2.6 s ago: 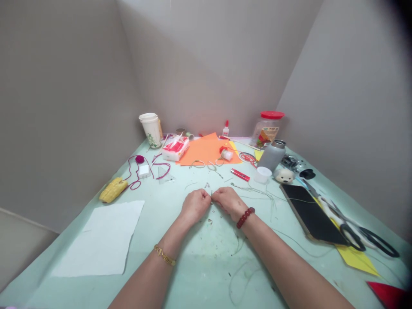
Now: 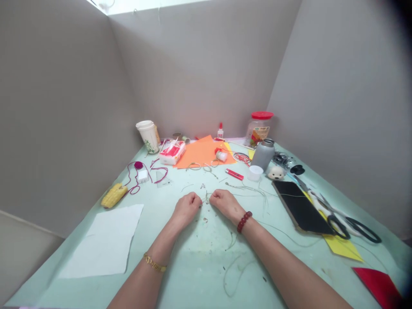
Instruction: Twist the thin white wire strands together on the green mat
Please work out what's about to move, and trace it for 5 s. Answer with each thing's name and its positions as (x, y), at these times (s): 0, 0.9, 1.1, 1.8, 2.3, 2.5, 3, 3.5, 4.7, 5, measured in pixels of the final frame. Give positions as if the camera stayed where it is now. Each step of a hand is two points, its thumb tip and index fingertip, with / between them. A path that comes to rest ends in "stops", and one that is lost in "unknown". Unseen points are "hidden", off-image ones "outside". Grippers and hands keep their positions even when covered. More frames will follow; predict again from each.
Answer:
left hand: (198, 198)/(201, 206) (202, 194)/(201, 190) (206, 192)/(205, 194) (202, 203)/(205, 203) (198, 200)/(204, 205) (203, 199)/(203, 205) (200, 200)/(201, 204) (204, 201)/(204, 204) (201, 197)/(201, 202) (201, 197)/(201, 202)
right hand: (212, 201)/(214, 204) (213, 200)/(213, 204) (214, 199)/(214, 204) (217, 200)/(217, 204) (206, 200)/(201, 196) (205, 206)/(196, 199) (212, 201)/(210, 206) (211, 201)/(209, 203) (207, 198)/(205, 200) (208, 199)/(207, 203)

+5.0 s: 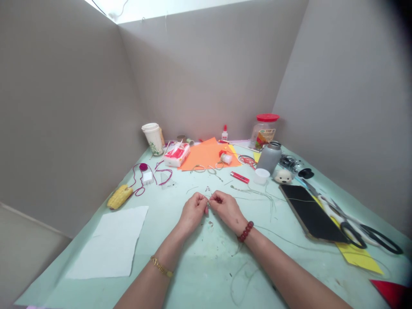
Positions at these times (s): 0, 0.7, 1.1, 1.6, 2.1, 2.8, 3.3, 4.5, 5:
right hand: (213, 202)/(212, 205) (210, 202)/(212, 198) (230, 203)/(230, 205) (291, 200)/(289, 201) (219, 200)/(219, 204) (227, 201)/(228, 206) (214, 203)/(215, 206) stops

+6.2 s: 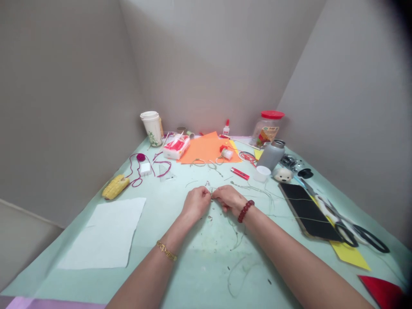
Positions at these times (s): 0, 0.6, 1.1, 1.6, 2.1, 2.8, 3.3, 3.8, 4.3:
right hand: (214, 197)/(220, 196) (216, 198)/(218, 200) (218, 198)/(218, 203) (217, 199)/(218, 204) (216, 198)/(217, 203) (217, 197)/(219, 202) (215, 198)/(215, 199) stops

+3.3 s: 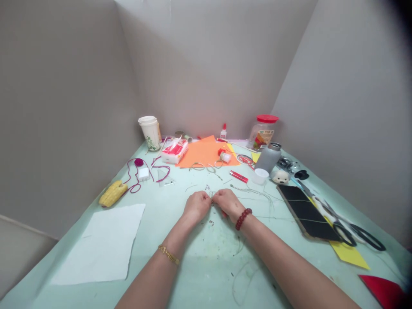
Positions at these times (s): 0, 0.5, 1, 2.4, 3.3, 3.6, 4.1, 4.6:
right hand: (216, 202)/(215, 203) (216, 201)/(219, 204) (217, 199)/(216, 204) (209, 211)/(204, 199) (217, 204)/(213, 209) (214, 203)/(212, 205) (216, 204)/(212, 202) (208, 200)/(208, 206)

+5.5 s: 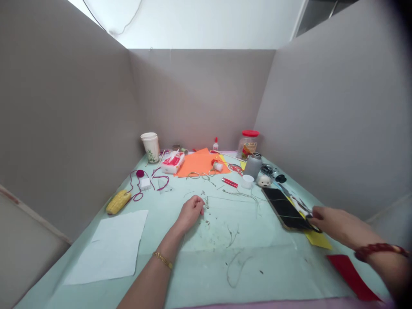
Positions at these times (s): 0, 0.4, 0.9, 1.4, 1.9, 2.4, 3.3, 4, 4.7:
right hand: (301, 218)/(309, 223) (210, 208)/(209, 210) (230, 200)/(229, 204) (269, 213)/(269, 217) (212, 205)/(211, 206) (212, 204)/(211, 207) (212, 203)/(212, 207) (214, 204)/(213, 208) (210, 204)/(210, 205)

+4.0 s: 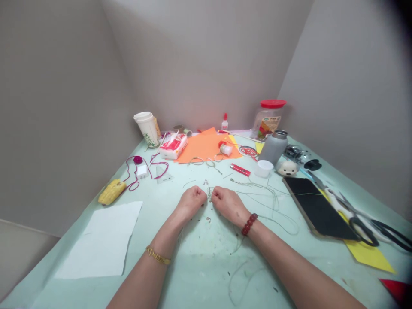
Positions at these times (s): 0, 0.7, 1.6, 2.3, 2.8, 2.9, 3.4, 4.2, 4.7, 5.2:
right hand: (217, 197)/(215, 203) (212, 197)/(211, 198) (214, 196)/(212, 198) (215, 196)/(211, 197) (211, 194)/(213, 200) (210, 195)/(212, 199) (211, 198)/(215, 197) (212, 199)/(212, 204) (228, 214)/(228, 221) (201, 206)/(201, 214)

